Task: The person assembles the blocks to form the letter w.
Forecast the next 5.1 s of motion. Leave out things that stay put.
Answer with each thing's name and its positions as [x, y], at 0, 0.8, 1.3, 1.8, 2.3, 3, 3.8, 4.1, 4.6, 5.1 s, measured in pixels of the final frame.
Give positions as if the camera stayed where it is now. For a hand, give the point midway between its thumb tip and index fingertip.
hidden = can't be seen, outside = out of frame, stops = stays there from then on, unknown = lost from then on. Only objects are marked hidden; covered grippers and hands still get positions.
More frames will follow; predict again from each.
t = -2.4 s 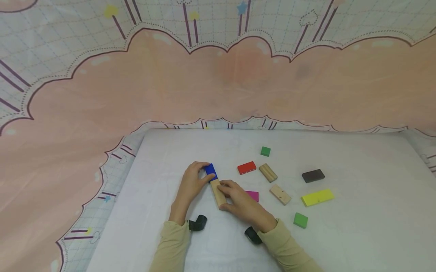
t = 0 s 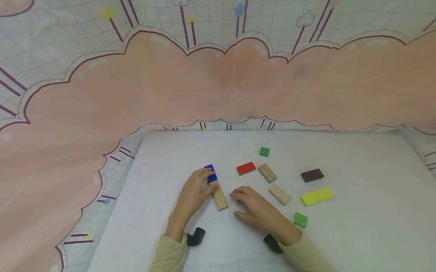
pink square block: [261, 214] [261, 214] [261, 214] [261, 217] [260, 217] [255, 216] [245, 216] [242, 215] [236, 216] [232, 214]
right hand: [227, 205] [241, 212] [248, 216] [252, 220] [251, 218] [246, 217] [237, 218] [233, 216] [227, 217] [224, 215]

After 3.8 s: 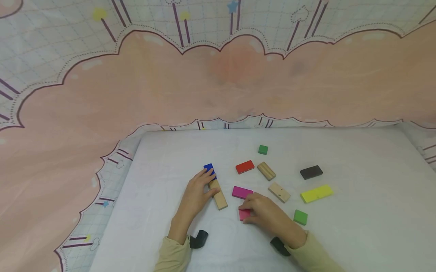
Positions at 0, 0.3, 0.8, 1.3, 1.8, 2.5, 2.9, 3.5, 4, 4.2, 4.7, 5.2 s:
pink square block: [245, 215] [241, 214] [235, 215] [231, 213] stops
left hand: [213, 182] [213, 182] [213, 182] [213, 182] [213, 182] [213, 183] [216, 185] [217, 199] [223, 206] stops
right hand: [236, 217] [232, 215] [226, 216] [223, 215] [222, 215] [223, 214] [228, 205] [232, 198] [233, 195] stops

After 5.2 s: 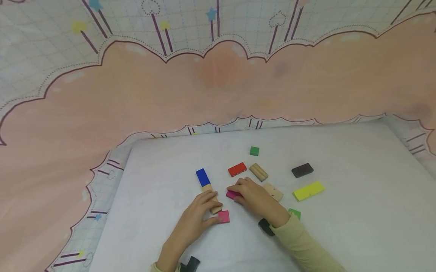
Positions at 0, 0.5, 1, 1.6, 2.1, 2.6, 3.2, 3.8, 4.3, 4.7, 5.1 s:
left hand: [218, 212] [217, 213] [217, 212] [217, 212] [217, 212] [217, 212] [218, 212] [218, 212] [220, 209] [224, 207] [227, 205]
right hand: [226, 196] [226, 194] [226, 191] [226, 191] [226, 194] [224, 196] [224, 197] [223, 194] [225, 182] [227, 175] [227, 171]

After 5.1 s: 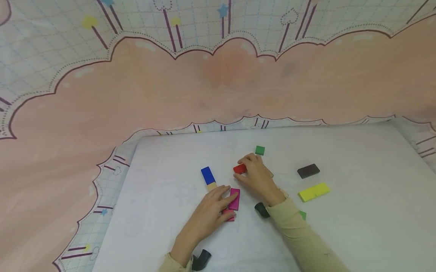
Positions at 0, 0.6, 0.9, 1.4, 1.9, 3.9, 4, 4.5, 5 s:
red rectangular block: [240, 169] [239, 169] [239, 169] [241, 169] [241, 174] [236, 182] stops
left hand: [232, 204] [232, 205] [232, 206] [232, 206] [232, 206] [232, 206] [232, 206] [232, 203] [235, 195]
right hand: [232, 170] [233, 170] [234, 170] [233, 171] [232, 176] [228, 184] [227, 183] [231, 176] [238, 166]

